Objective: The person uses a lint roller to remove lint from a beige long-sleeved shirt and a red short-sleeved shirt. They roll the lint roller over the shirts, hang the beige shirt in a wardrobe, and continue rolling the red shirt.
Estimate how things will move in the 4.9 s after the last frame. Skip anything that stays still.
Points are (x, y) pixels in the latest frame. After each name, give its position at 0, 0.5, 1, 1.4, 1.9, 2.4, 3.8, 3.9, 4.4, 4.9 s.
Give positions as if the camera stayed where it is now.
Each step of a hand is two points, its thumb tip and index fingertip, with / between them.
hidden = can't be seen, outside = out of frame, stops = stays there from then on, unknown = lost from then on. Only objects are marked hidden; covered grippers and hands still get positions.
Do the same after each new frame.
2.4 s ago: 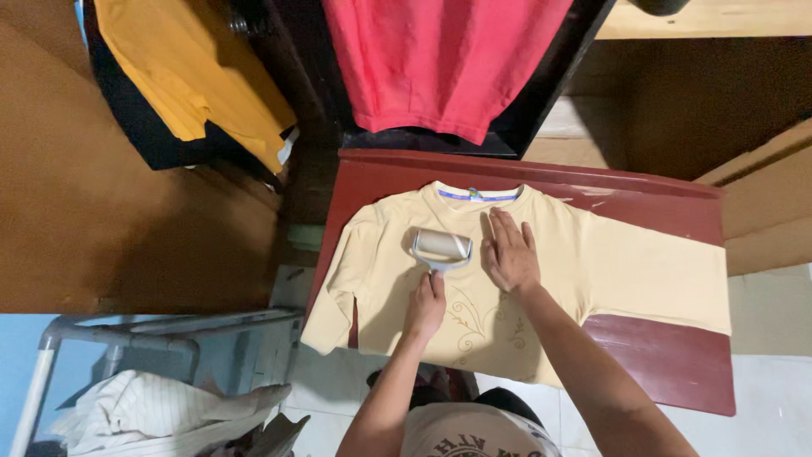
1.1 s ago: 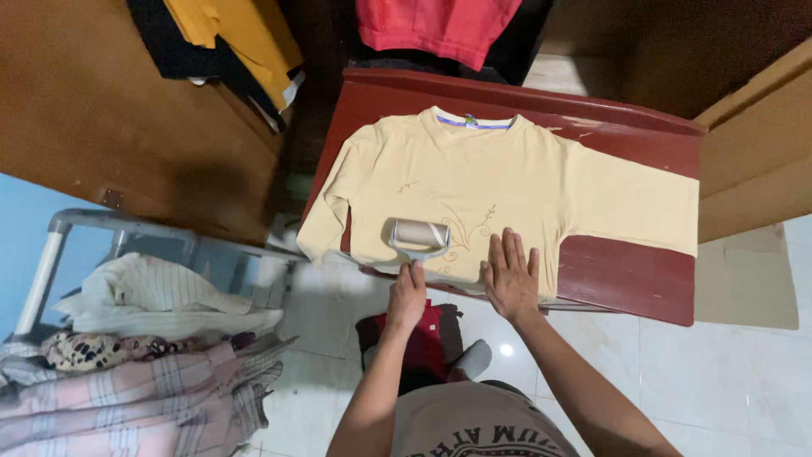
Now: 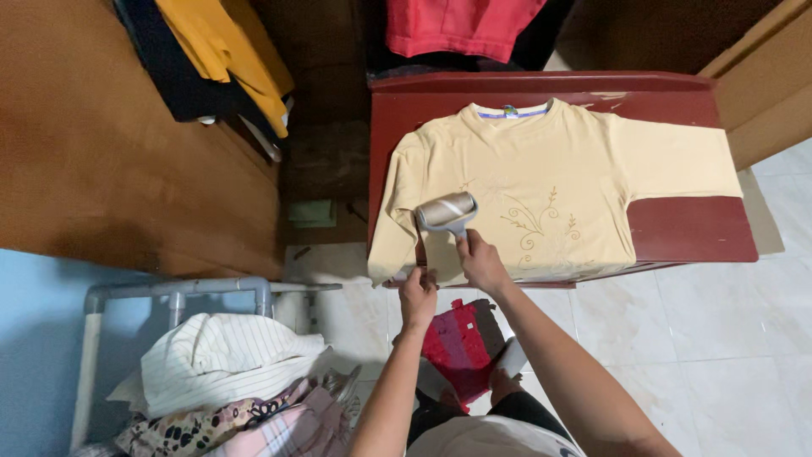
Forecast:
lint roller with gray handle: (448, 216) (458, 241) (445, 195) (451, 159) (448, 144) (428, 103) (452, 104) (449, 95) (461, 132) (456, 124)
left hand: (431, 275)/(430, 272) (409, 249)/(404, 226) (408, 225)/(406, 199) (398, 190)/(399, 183) (406, 153)/(404, 134) (401, 143)/(393, 115) (425, 144)/(415, 117) stops
right hand: (459, 234)/(460, 239) (472, 265)/(475, 262) (463, 218)/(461, 224) (465, 185)/(465, 185) (460, 167)/(459, 170) (436, 127)/(439, 129) (460, 126)/(462, 128) (456, 118)/(458, 120) (469, 155)/(470, 157) (466, 142)/(466, 148)

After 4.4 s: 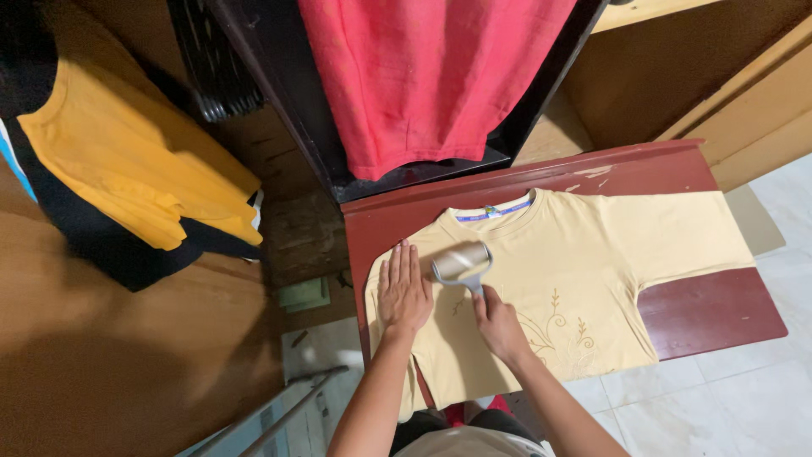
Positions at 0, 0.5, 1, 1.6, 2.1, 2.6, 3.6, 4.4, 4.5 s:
lint roller with gray handle: (463, 265) (456, 260) (437, 241) (451, 264) (455, 277) (511, 340) (520, 292) (515, 261) (513, 255)
left hand: (425, 279)/(410, 246) (425, 279)/(408, 249) (415, 286)/(404, 258) (415, 285)/(403, 252) (421, 303)/(408, 271) (484, 373)/(463, 342) (483, 320)/(469, 290) (477, 280)/(470, 246) (478, 276)/(468, 245)
right hand: (477, 294)/(477, 289) (472, 282)/(471, 281) (454, 262)/(453, 265) (464, 283)/(465, 283) (476, 300)/(477, 300) (542, 367)/(534, 356) (540, 320)/(537, 316) (534, 287)/(533, 286) (533, 278)/(532, 279)

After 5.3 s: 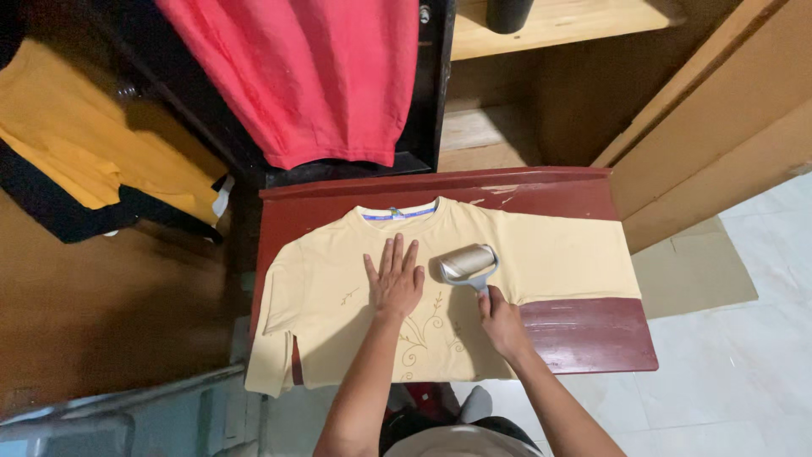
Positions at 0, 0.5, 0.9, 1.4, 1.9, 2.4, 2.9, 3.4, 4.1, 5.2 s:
lint roller with gray handle: (469, 268) (462, 238) (467, 232) (473, 254) (489, 277) (495, 343) (391, 372) (343, 294) (311, 236) (314, 263)
beige long-sleeved shirt: (406, 294) (406, 294) (406, 294) (406, 294) (406, 294) (406, 294) (406, 294) (419, 300) (422, 296) (402, 287)
left hand: (419, 268)/(414, 241) (418, 269)/(416, 240) (427, 260)/(426, 233) (426, 261)/(422, 235) (445, 336)/(437, 306) (418, 366)/(421, 350) (344, 402)/(345, 385) (291, 350)/(290, 333) (284, 265)/(283, 269) (260, 287)/(263, 277)
right hand: (483, 291)/(483, 288) (475, 263)/(477, 262) (478, 258)/(480, 255) (485, 282)/(487, 281) (502, 304)/(505, 300) (510, 373)/(511, 369) (411, 399)/(415, 382) (355, 319)/(361, 314) (321, 257)/(329, 254) (323, 286)/(333, 282)

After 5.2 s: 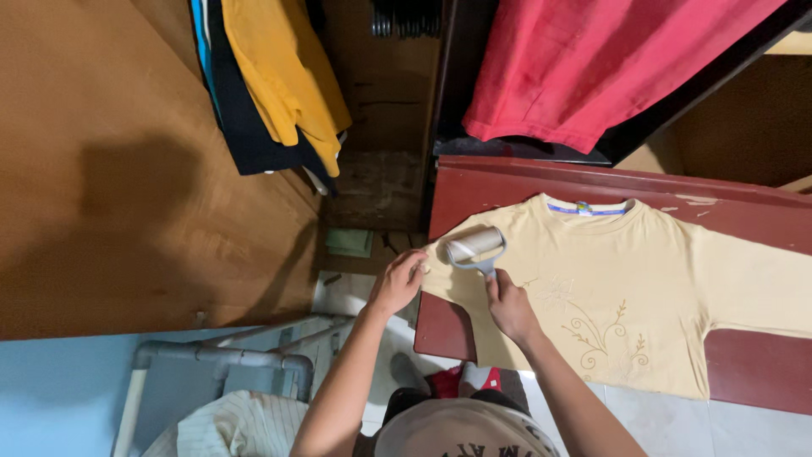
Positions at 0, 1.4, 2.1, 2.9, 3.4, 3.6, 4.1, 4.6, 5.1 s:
lint roller with gray handle: (477, 251) (517, 243) (503, 217) (448, 219) (473, 273) (474, 272) (472, 259) (455, 231) (470, 269)
beige long-sleeved shirt: (581, 294) (588, 299) (584, 300) (582, 279) (600, 278) (598, 279) (598, 285) (595, 285) (585, 290)
left hand: (421, 267)/(424, 257) (472, 239)/(456, 235) (433, 234)/(422, 229) (392, 237)/(385, 222) (426, 300)/(426, 279) (432, 293)/(426, 285) (447, 308)/(441, 300) (434, 300)/(431, 298) (419, 300)/(419, 297)
right hand: (490, 277)/(491, 274) (532, 269)/(529, 267) (515, 239)/(514, 240) (462, 242)/(465, 240) (488, 297)/(486, 295) (489, 302)/(489, 302) (488, 285)/(488, 286) (466, 255)/(469, 253) (485, 294)/(485, 291)

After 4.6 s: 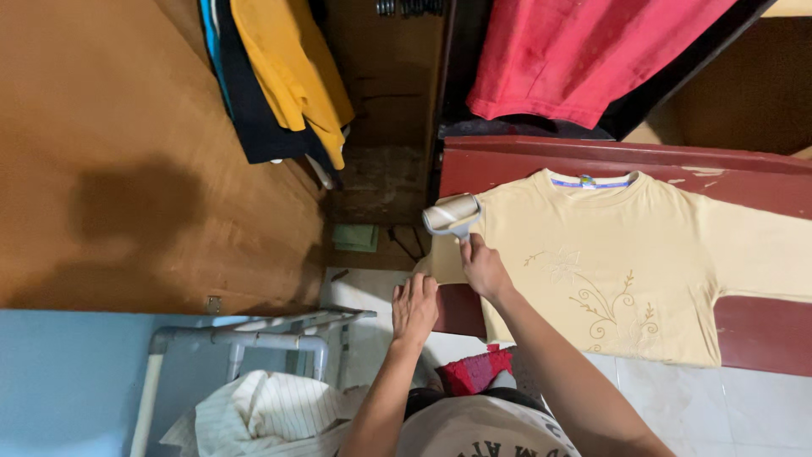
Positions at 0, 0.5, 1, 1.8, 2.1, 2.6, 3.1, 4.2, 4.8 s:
lint roller with gray handle: (453, 218) (469, 255) (496, 248) (482, 224) (480, 206) (455, 248) (469, 263) (540, 238) (484, 164)
beige long-sleeved shirt: (593, 267) (584, 272) (594, 266) (575, 273) (575, 276) (572, 257) (591, 273) (585, 255) (585, 255)
left hand: (434, 287)/(431, 286) (419, 288)/(419, 285) (433, 259)/(430, 249) (419, 223)/(403, 234) (408, 229)/(394, 235) (399, 225)/(391, 215) (423, 257)/(419, 235) (467, 240)/(455, 211) (449, 216)/(451, 211)
right hand: (464, 241)/(467, 240) (484, 279)/(485, 277) (510, 275)/(507, 276) (496, 251)/(496, 247) (493, 233)/(494, 230) (475, 278)/(477, 271) (489, 290)/(489, 286) (557, 269)/(553, 264) (513, 190)/(512, 174)

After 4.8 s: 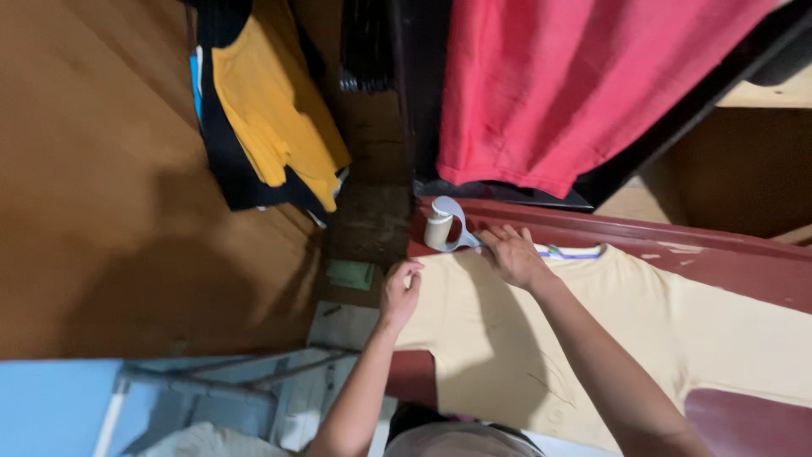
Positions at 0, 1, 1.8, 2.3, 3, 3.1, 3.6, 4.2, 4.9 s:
lint roller with gray handle: (448, 227) (423, 206) stops
beige long-sleeved shirt: (556, 345) (556, 345) (556, 345) (556, 345) (556, 345) (556, 345) (556, 345) (556, 345) (523, 312)
black clothes hanger: hidden hidden (296, 48) (305, 74) (365, 225) (391, 232) (563, 339) (605, 272) (613, 257)
left hand: (416, 273)/(418, 268) (342, 174)/(343, 161) (301, 74)/(299, 84) (313, 114)/(310, 121) (352, 237)/(344, 221) (359, 244)/(347, 223) (500, 335)/(502, 322) (495, 252)/(498, 243) (495, 238)/(484, 236)
right hand: (479, 253)/(480, 235) (416, 210)/(418, 187) (321, 123)/(311, 73) (326, 112)/(321, 72) (429, 244)/(418, 236) (451, 258)/(438, 246) (631, 347)/(612, 335) (628, 261)/(620, 256) (636, 242)/(633, 240)

